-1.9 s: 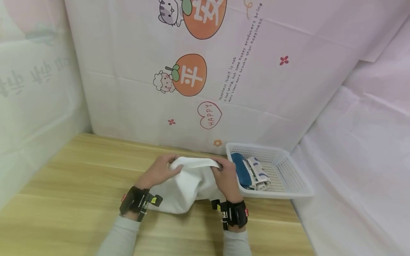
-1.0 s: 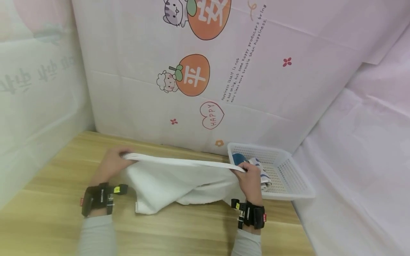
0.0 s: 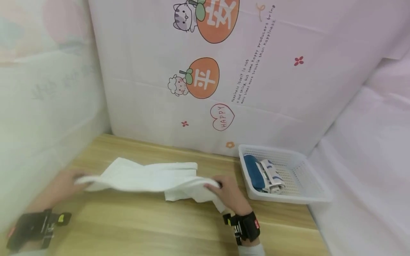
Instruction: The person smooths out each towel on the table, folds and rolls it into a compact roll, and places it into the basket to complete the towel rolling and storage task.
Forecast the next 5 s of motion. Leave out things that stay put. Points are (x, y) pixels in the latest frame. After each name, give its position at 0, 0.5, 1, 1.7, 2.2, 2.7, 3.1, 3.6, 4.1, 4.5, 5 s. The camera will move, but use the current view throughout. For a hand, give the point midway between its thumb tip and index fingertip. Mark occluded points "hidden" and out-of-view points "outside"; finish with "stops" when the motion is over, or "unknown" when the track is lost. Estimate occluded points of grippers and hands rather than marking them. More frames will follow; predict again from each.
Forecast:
white towel: (154, 179) (152, 197) (150, 199) (149, 202) (149, 202) (149, 200) (148, 199) (151, 198) (151, 199) (152, 197) (152, 194)
left hand: (97, 179) (121, 173) (138, 166) (115, 167) (116, 167) (120, 162) (120, 161) (120, 160) (125, 157) (122, 160) (122, 148)
right hand: (211, 190) (187, 233) (200, 204) (237, 205) (222, 186) unknown

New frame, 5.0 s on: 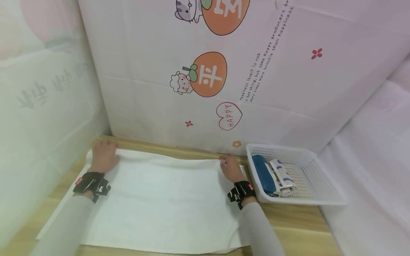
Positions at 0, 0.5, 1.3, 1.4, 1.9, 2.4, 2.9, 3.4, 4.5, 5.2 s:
white towel: (157, 200) (158, 197) (159, 196) (159, 196) (162, 196) (163, 196) (164, 195) (164, 195) (164, 186) (170, 178)
left hand: (122, 152) (123, 159) (124, 156) (124, 157) (96, 187) (75, 222) (75, 226) (71, 216) (82, 155) (99, 134)
right hand: (223, 163) (237, 205) (268, 239) (264, 234) (245, 238) (253, 247) (254, 241) (254, 231) (259, 190) (250, 165)

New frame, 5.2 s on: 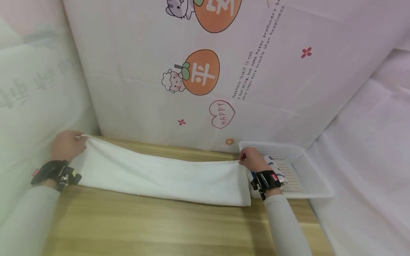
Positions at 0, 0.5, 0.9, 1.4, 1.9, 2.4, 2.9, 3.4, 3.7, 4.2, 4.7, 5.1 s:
white towel: (163, 178) (163, 174) (159, 174) (158, 176) (157, 176) (165, 177) (186, 177) (185, 171) (185, 170) (196, 178) (196, 179) (200, 187)
left hand: (87, 135) (95, 144) (97, 169) (79, 182) (75, 178) (98, 141) (190, 155) (209, 188) (208, 190) (175, 188) (163, 182) (163, 184)
right hand: (243, 162) (240, 158) (221, 178) (221, 184) (221, 183) (217, 185) (209, 174) (213, 181) (216, 178) (229, 170) (239, 173) (246, 186)

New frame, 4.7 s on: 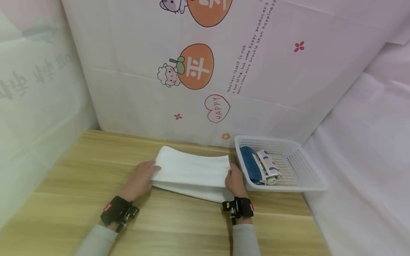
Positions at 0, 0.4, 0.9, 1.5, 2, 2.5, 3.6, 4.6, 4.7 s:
white towel: (192, 173) (195, 180) (197, 182) (198, 183) (195, 177) (191, 178) (188, 181) (188, 174) (189, 174)
left hand: (158, 175) (159, 177) (164, 174) (166, 178) (173, 172) (168, 176) (181, 217) (181, 196) (181, 196)
right hand: (234, 167) (241, 179) (241, 188) (238, 197) (225, 193) unknown

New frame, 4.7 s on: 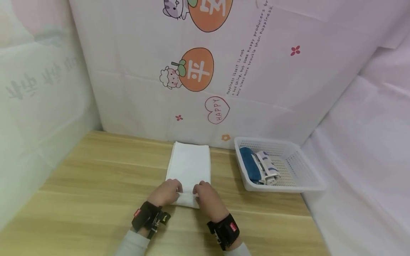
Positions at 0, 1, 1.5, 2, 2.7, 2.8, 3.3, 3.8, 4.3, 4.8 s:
white towel: (190, 174) (189, 171) (190, 175) (187, 175) (189, 180) (189, 181) (192, 185) (189, 188) (190, 194) (191, 188)
left hand: (182, 195) (184, 194) (186, 192) (187, 190) (188, 190) (188, 190) (190, 195) (190, 189) (191, 193) (194, 185)
right hand: (198, 199) (197, 196) (196, 194) (198, 196) (198, 192) (198, 195) (198, 190) (198, 190) (198, 187) (198, 185)

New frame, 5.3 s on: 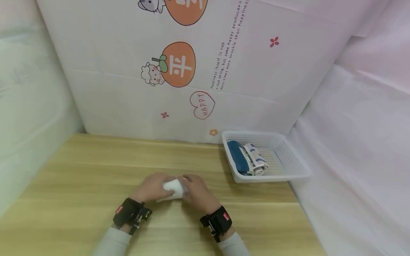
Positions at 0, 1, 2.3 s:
white towel: (174, 188) (216, 168) hidden
left hand: (180, 187) (210, 163) unknown
right hand: (184, 186) (224, 175) unknown

